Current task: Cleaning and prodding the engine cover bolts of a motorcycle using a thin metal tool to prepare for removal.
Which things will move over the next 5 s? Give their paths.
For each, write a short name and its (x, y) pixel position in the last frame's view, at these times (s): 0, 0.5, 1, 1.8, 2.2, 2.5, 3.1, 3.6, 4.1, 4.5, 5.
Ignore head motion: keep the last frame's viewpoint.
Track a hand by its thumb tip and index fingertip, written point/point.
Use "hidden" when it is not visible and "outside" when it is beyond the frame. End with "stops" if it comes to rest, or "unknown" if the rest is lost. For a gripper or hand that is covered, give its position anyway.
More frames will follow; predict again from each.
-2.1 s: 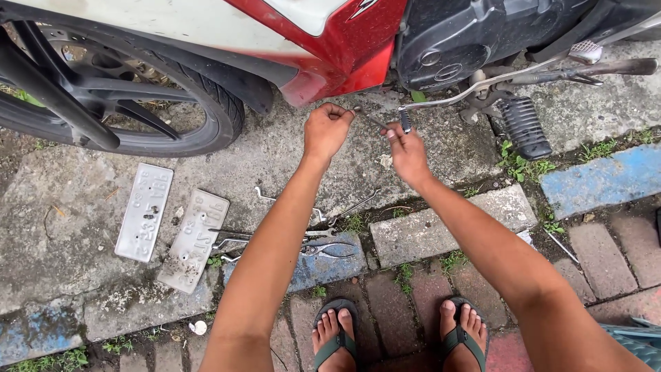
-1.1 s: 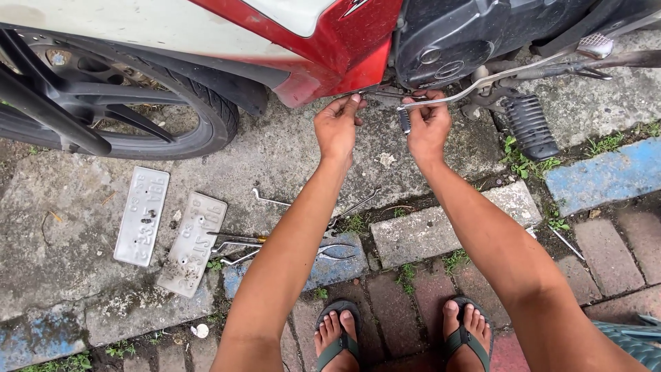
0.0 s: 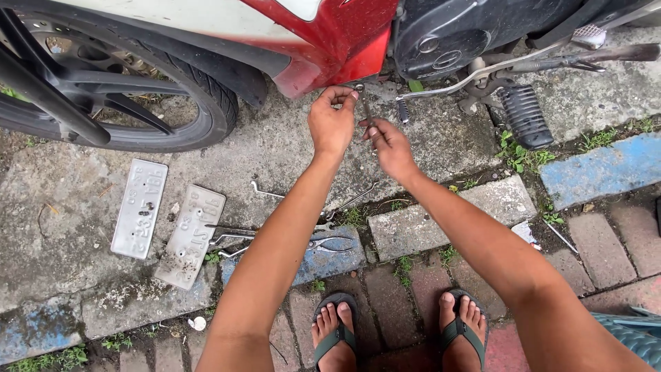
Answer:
small silver ring wrench: (367, 110) (387, 88) (388, 89) (350, 99) (385, 99) (385, 92) (383, 89) (329, 102) (350, 144) (387, 96) (387, 85)
right hand: (371, 130)/(362, 128) (414, 94)/(410, 94) (410, 95)/(411, 91) (347, 139)/(339, 146) (404, 111)/(402, 119) (410, 101)/(407, 106) (402, 101)/(399, 102) (325, 120)/(315, 122) (365, 159)/(355, 162) (411, 108)/(405, 110) (405, 91)/(401, 93)

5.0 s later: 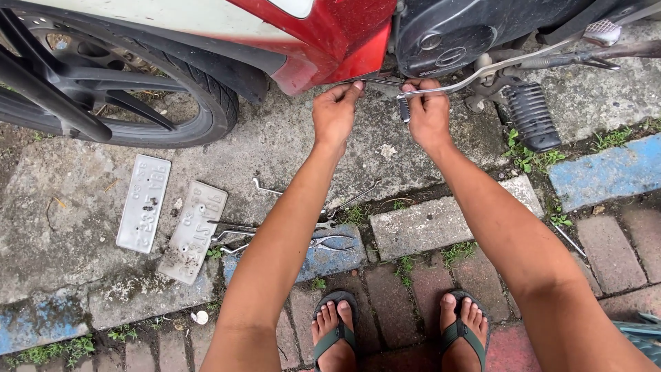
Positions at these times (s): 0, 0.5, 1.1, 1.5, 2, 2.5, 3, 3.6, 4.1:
small silver ring wrench: (388, 83) (387, 86) (364, 105) (352, 94) (384, 96) (387, 85) (361, 106) (375, 100) (386, 87)
left hand: (361, 84)/(365, 84) (365, 84)/(367, 89) (362, 87)/(361, 87) (359, 99)/(358, 93) (361, 95)/(357, 88) (360, 88)/(363, 86) (365, 91)/(354, 99) (355, 98)/(354, 94) (352, 97)/(354, 90)
right hand: (406, 89)/(402, 90) (405, 87)/(400, 96) (368, 104)/(352, 116) (351, 137)/(339, 141) (405, 108)/(398, 112) (408, 87)/(408, 88) (357, 114)/(348, 120) (383, 113)/(373, 116) (411, 96)/(402, 98)

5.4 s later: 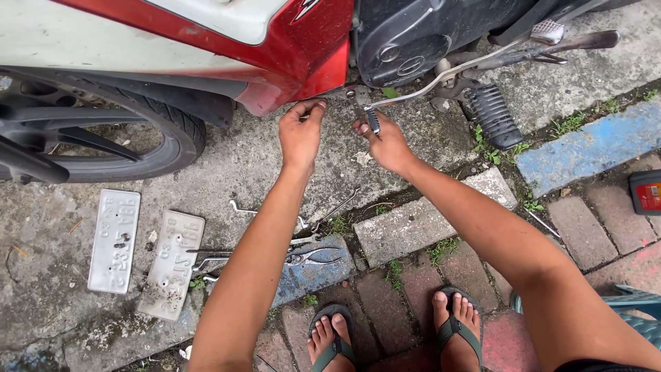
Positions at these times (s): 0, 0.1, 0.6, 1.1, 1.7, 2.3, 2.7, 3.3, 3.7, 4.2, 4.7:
small silver ring wrench: (358, 112) (363, 105) (357, 104) (350, 98) (348, 96) (351, 96) (318, 107) (349, 113) (352, 101) (358, 98) (346, 109)
left hand: (323, 105)/(324, 99) (324, 104)/(326, 99) (324, 105)/(326, 99) (326, 103)/(327, 99) (324, 103)/(323, 103) (323, 106)/(321, 106) (294, 115)/(290, 113) (305, 122)/(303, 119) (316, 120)/(312, 116) (319, 120)/(315, 118) (313, 124)/(310, 120)
right hand: (363, 129)/(356, 134) (372, 125)/(366, 127) (370, 115)/(369, 125) (362, 104)/(362, 109) (365, 102)/(370, 107) (360, 98)/(362, 102) (316, 117)/(303, 121) (359, 122)/(353, 126) (371, 109)/(367, 112) (371, 105)/(369, 108) (346, 113)/(336, 122)

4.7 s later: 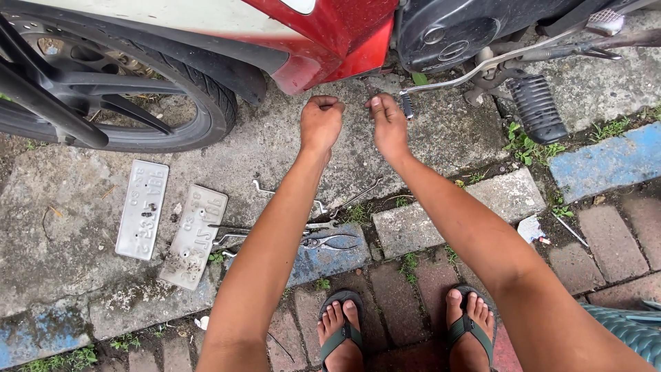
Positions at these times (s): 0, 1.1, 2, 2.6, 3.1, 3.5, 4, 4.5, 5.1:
small silver ring wrench: (374, 94) (388, 88) (352, 97) (365, 110) (384, 88) (387, 83) (390, 83) (357, 100) (363, 116)
left hand: (339, 108)/(336, 104) (311, 130)/(313, 124) (309, 132)/(311, 126) (320, 124)/(318, 117) (341, 120)/(341, 113) (343, 121)/(344, 115) (338, 124)/(339, 118) (314, 132)/(320, 124) (294, 142)/(299, 133)
right hand: (374, 98)/(362, 108) (404, 98)/(399, 103) (348, 105)/(335, 109) (371, 128)/(361, 133) (400, 100)/(397, 112) (414, 103)/(402, 104) (412, 101)/(402, 100) (356, 106)/(342, 116) (367, 130)/(357, 144)

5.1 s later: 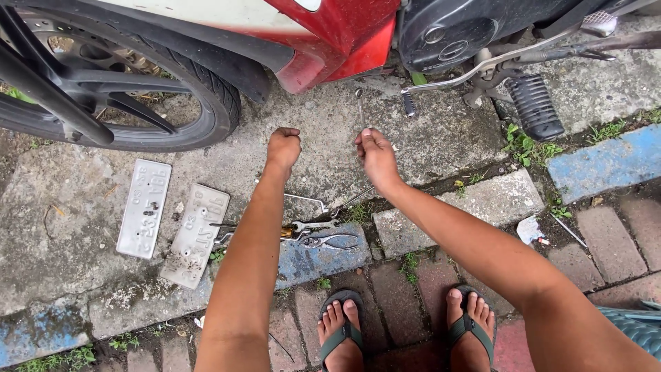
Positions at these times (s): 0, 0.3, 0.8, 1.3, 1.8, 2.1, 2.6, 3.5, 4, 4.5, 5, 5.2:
small silver ring wrench: (362, 116) (381, 101) (390, 94) (389, 87) (384, 87) (376, 92) (382, 89) (343, 122) (384, 89) (384, 87) (380, 90) (377, 90)
left hand: (295, 141)/(300, 133) (314, 136)/(317, 129) (319, 159)/(318, 155) (322, 165)/(318, 161) (321, 165)/(317, 161) (319, 165)/(315, 161) (311, 167)/(307, 163) (305, 171)/(299, 166) (324, 157)/(322, 152) (369, 86)/(367, 91) (366, 80)/(364, 91) (369, 80)/(364, 94)
right hand: (367, 129)/(357, 143) (394, 109)/(388, 117) (407, 105)/(403, 111) (402, 97)/(399, 100) (397, 92)/(389, 101) (383, 101)/(371, 110) (386, 96)/(377, 105) (345, 134)/(335, 143) (395, 97)/(399, 105) (391, 92)/(393, 100) (383, 95)/(380, 97) (380, 95)/(374, 97)

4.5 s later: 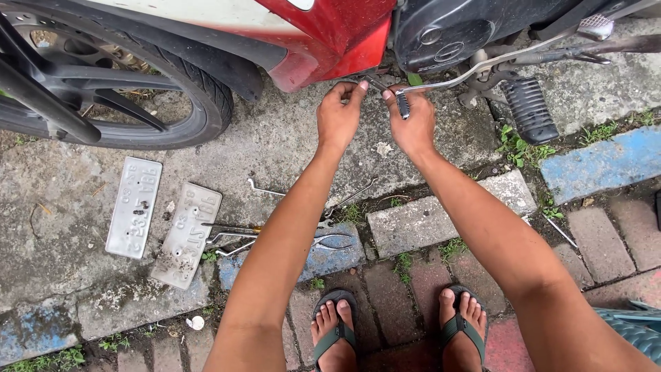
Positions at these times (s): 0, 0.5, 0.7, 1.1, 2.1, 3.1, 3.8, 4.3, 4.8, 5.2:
small silver ring wrench: (379, 87) (374, 90) (372, 90) (346, 89) (374, 93) (368, 92) (342, 98) (379, 100) (379, 85) (376, 85)
left hand: (363, 86)/(362, 90) (361, 80)/(358, 91) (363, 80)/(358, 94) (353, 95)/(339, 113) (359, 87)/(346, 103) (355, 88)/(346, 102) (288, 108)/(292, 114) (362, 103)/(357, 99) (357, 80)/(353, 92) (358, 80)/(353, 94)
right hand: (385, 92)/(388, 100) (378, 95)/(374, 96) (375, 94)/(369, 97) (328, 110)/(317, 110) (382, 100)/(383, 99) (371, 96)/(362, 103) (340, 109)/(321, 112) (392, 111)/(387, 115) (396, 98)/(389, 103) (387, 90)/(380, 99)

